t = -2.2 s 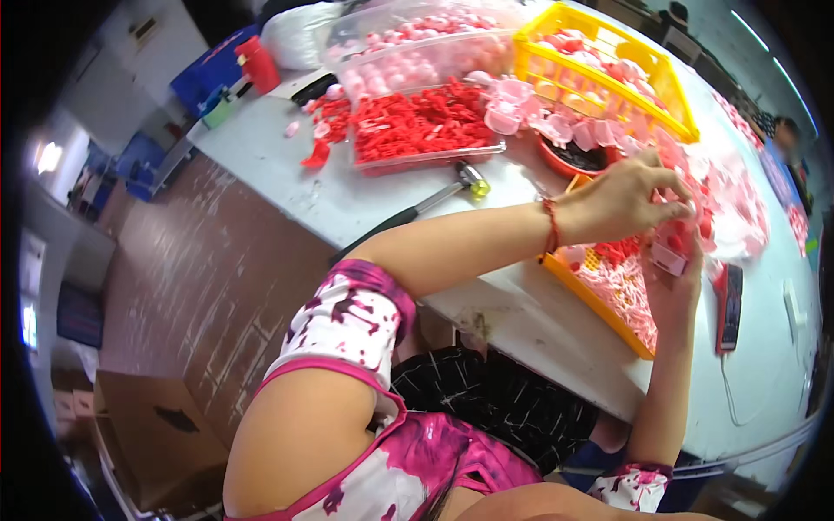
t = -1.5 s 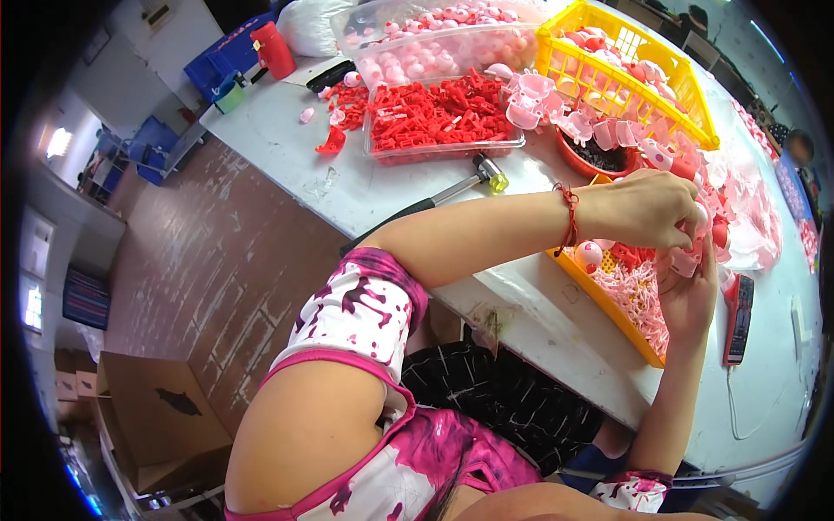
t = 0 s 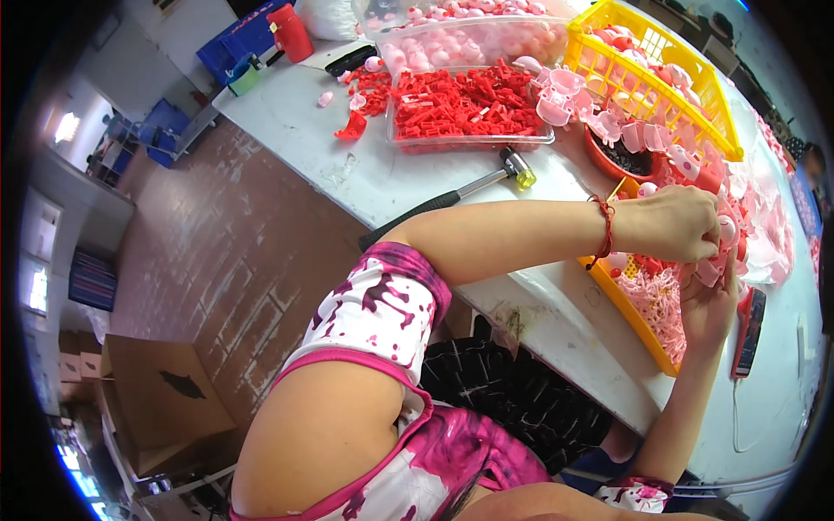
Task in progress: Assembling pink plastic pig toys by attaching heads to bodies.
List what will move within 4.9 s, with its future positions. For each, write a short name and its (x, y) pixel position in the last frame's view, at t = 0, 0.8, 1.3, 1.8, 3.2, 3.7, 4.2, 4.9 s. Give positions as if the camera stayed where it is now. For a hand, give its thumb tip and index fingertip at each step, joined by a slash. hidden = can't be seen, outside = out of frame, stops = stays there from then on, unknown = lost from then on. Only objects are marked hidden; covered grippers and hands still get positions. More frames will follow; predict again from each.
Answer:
open pink pig toy body with round head: (717, 250) (703, 250) (700, 238) (697, 236) (702, 247) (704, 248) (705, 248) (697, 238)
small pink plastic ball: (325, 99) (325, 99) (332, 95) (337, 93) (322, 77) (322, 77) (321, 76) (348, 85)
left hand: (707, 253)/(705, 245) (658, 51)/(660, 46) (351, 106)/(346, 99) (326, 93)/(333, 90) (329, 75)/(324, 72) (339, 81)/(336, 74) (315, 75)/(321, 77) (354, 96)/(341, 83)
right hand: (731, 252)/(716, 226) (722, 252)/(705, 232) (714, 248)/(700, 223) (712, 245)/(696, 221) (715, 256)/(711, 227) (733, 249)/(712, 225) (733, 248)/(708, 223) (714, 246)/(698, 223)

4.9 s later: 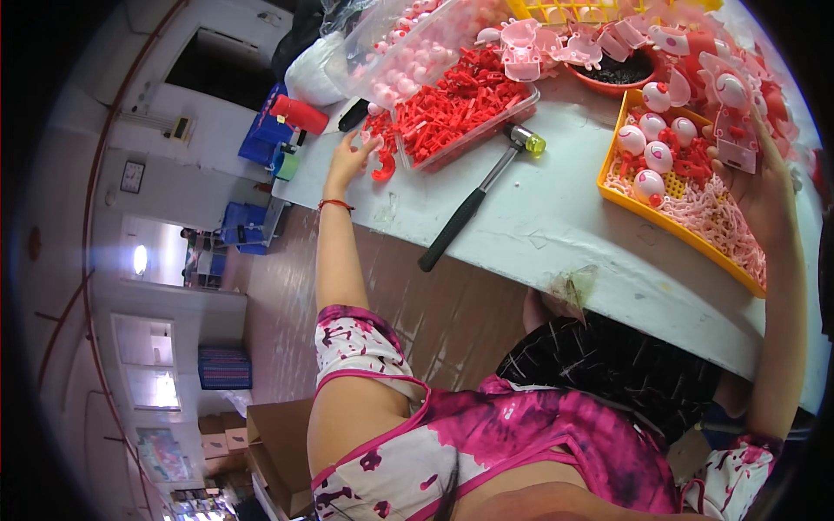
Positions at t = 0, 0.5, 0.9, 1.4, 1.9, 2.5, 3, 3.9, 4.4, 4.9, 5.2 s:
open pink pig toy body with round head: (734, 120) (731, 125) (724, 116) (735, 112) (746, 106) (746, 107) (741, 115) (730, 118) stops
left hand: (375, 141)/(360, 135) (380, 140)/(375, 134) (356, 133)/(341, 120) (669, 152)/(666, 137) (708, 227)/(706, 212) (671, 106)/(661, 95) (614, 72)/(616, 64) (607, 43)/(607, 42) (603, 46)/(609, 42) stops
right hand: (753, 120)/(726, 101) (755, 116)/(720, 111) (749, 106)/(714, 99) (756, 102)/(717, 94) (773, 99)/(729, 82) (770, 102)/(728, 88) (765, 108)/(722, 92) (756, 103)/(712, 93) (759, 105)/(714, 94) (759, 109)/(717, 98) (759, 108)/(719, 99)

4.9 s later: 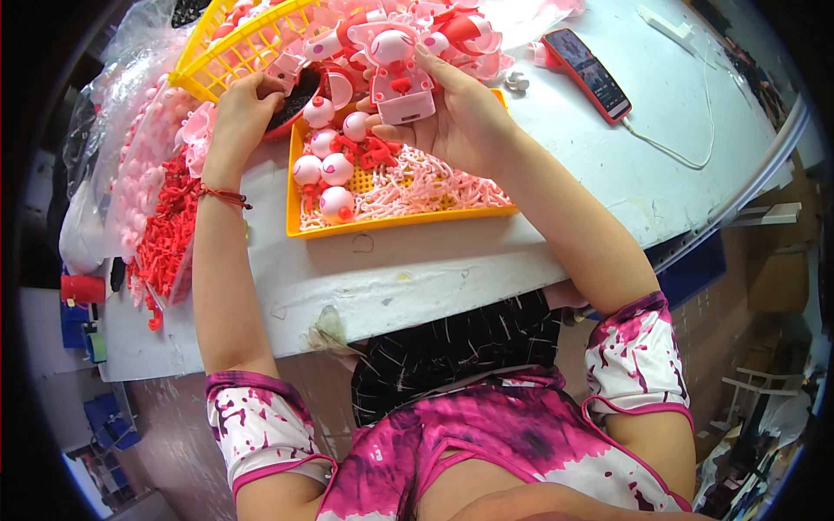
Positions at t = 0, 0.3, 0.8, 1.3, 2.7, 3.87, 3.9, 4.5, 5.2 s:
open pink pig toy body with round head: (399, 77) (400, 78) (401, 77) (401, 77) (405, 82) (400, 79) (402, 80) (402, 73) (461, 191)
left hand: (277, 95)/(280, 86) (276, 92)/(281, 83) (277, 93)/(273, 88) (273, 88)/(277, 85) (391, 89)/(397, 73) stops
right hand: (424, 48)/(378, 70) (425, 48)/(380, 71) (424, 47)/(381, 71) (425, 46)/(380, 70) (428, 48)/(375, 65) (425, 52)/(371, 75) (424, 52)/(370, 75) (420, 58)/(372, 67) (513, 189)/(442, 183)

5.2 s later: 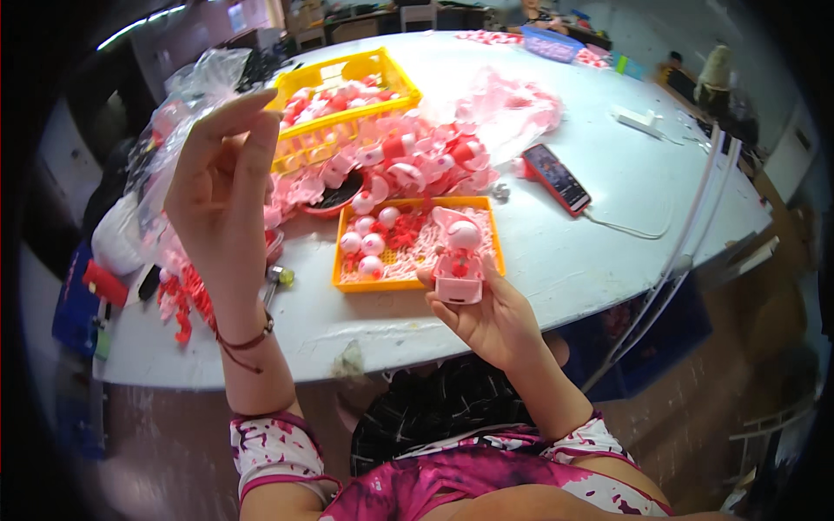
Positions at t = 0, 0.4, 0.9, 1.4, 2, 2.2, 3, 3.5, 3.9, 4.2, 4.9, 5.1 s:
open pink pig toy body with round head: (460, 258) (434, 274) (428, 310) (437, 310) (389, 323) (390, 322) (432, 321) (430, 319) (432, 314) stops
red and pink pig cover shell: hidden hidden hidden (304, 229) (323, 327) (333, 323) (373, 315) stops
thin pink toy arm: hidden hidden hidden hidden hidden hidden hidden (400, 262) (400, 248) (399, 242) (404, 245) (447, 296)
left hand: (275, 132)/(271, 99) (243, 225)/(245, 212) (258, 214)/(251, 211) (281, 245)/(273, 219) (310, 350)/(291, 311) (308, 330)/(292, 295) (399, 259)/(392, 250) (397, 263)/(391, 251) (401, 253)/(398, 242) (398, 247)/(398, 239) (397, 251)/(400, 244) (431, 300)/(438, 288)
right hand: (493, 256)/(448, 253) (472, 267)/(414, 269) (461, 305)/(407, 308) (465, 311)/(415, 309) (414, 320)/(372, 319) (416, 323)/(371, 322) (452, 336)/(418, 319) (450, 332)/(416, 317) (450, 327)/(418, 314) unknown

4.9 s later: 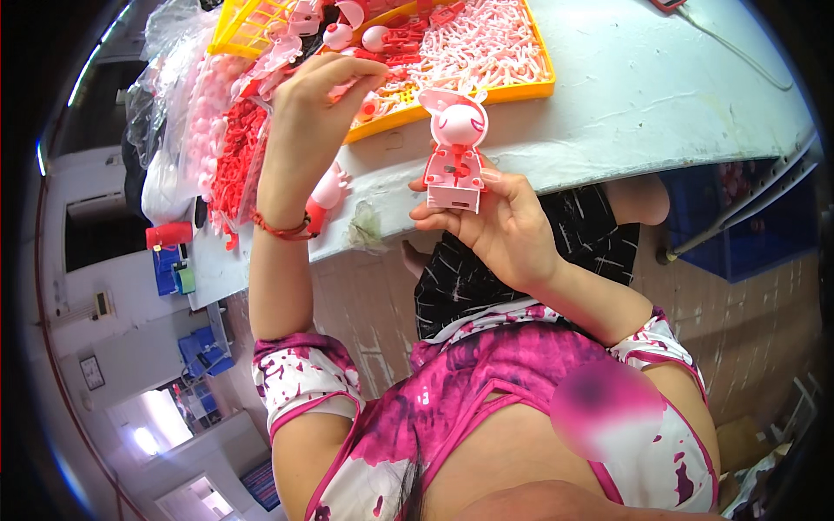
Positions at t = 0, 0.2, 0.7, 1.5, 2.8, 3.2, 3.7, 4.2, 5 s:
open pink pig toy body with round head: (456, 152) (452, 152) (449, 153) (448, 160) (457, 155) (453, 155) (453, 157) (453, 156) (439, 181)
thin pink toy arm: (386, 72) (448, 129) (481, 163) (481, 165) (491, 159) (488, 160) (487, 160) (488, 161) (473, 170)
thin pink toy arm: hidden hidden hidden hidden hidden hidden hidden (439, 70) (411, 185)
left hand: (378, 82)/(380, 72) (425, 140)/(428, 120) (452, 169)/(457, 150) (452, 163)/(425, 148) (408, 79)/(409, 63) (406, 75)/(415, 63) (415, 74)/(416, 58) (432, 72)/(425, 61) (395, 203)/(396, 191)
right hand: (490, 165)/(434, 159) (482, 165)/(436, 149) (475, 169)/(427, 159) (474, 178)/(428, 172) (491, 167)/(430, 179) (486, 166)/(434, 178) (486, 169)/(432, 176) (488, 166)/(432, 175) (479, 176)/(424, 195)

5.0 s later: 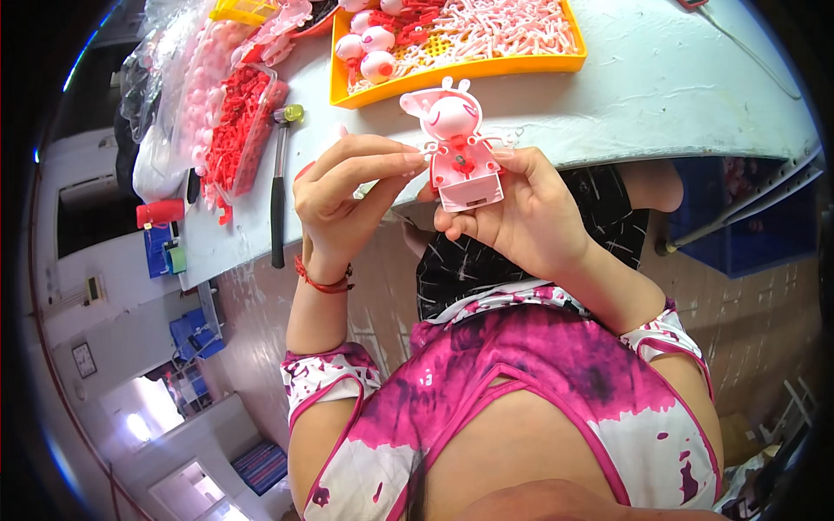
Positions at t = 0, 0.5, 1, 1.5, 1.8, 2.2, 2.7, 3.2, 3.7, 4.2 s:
open pink pig toy body with round head: (459, 148) (452, 163) (447, 160) (436, 169) (442, 165) (438, 168) (439, 168) (441, 164) (453, 150) (423, 151)
thin pink toy arm: (495, 139) (485, 151) (483, 154) (476, 167) (480, 165) (479, 168) (477, 164) (477, 159) (493, 147) (462, 153)
thin pink toy arm: (429, 151) (420, 165) (417, 167) hidden hidden hidden (409, 188) (415, 178) (420, 166) (392, 157)
left hand: (409, 170)/(412, 156) (405, 188)/(413, 171) (400, 201)/(411, 182) (406, 164)/(402, 129) (434, 162)/(413, 113) (435, 175)/(402, 121) (396, 173)/(379, 121) (433, 196)/(430, 175) (295, 161)/(276, 136) (328, 197)/(305, 168)
right hand: (501, 146)/(442, 163) (492, 157)/(429, 177) (485, 164)/(426, 186) (477, 176)/(420, 187) (478, 172)/(427, 176) (471, 177)/(421, 186) (478, 167)/(418, 185) (480, 165)/(425, 190) (493, 154)/(433, 170) (456, 161)/(409, 147)

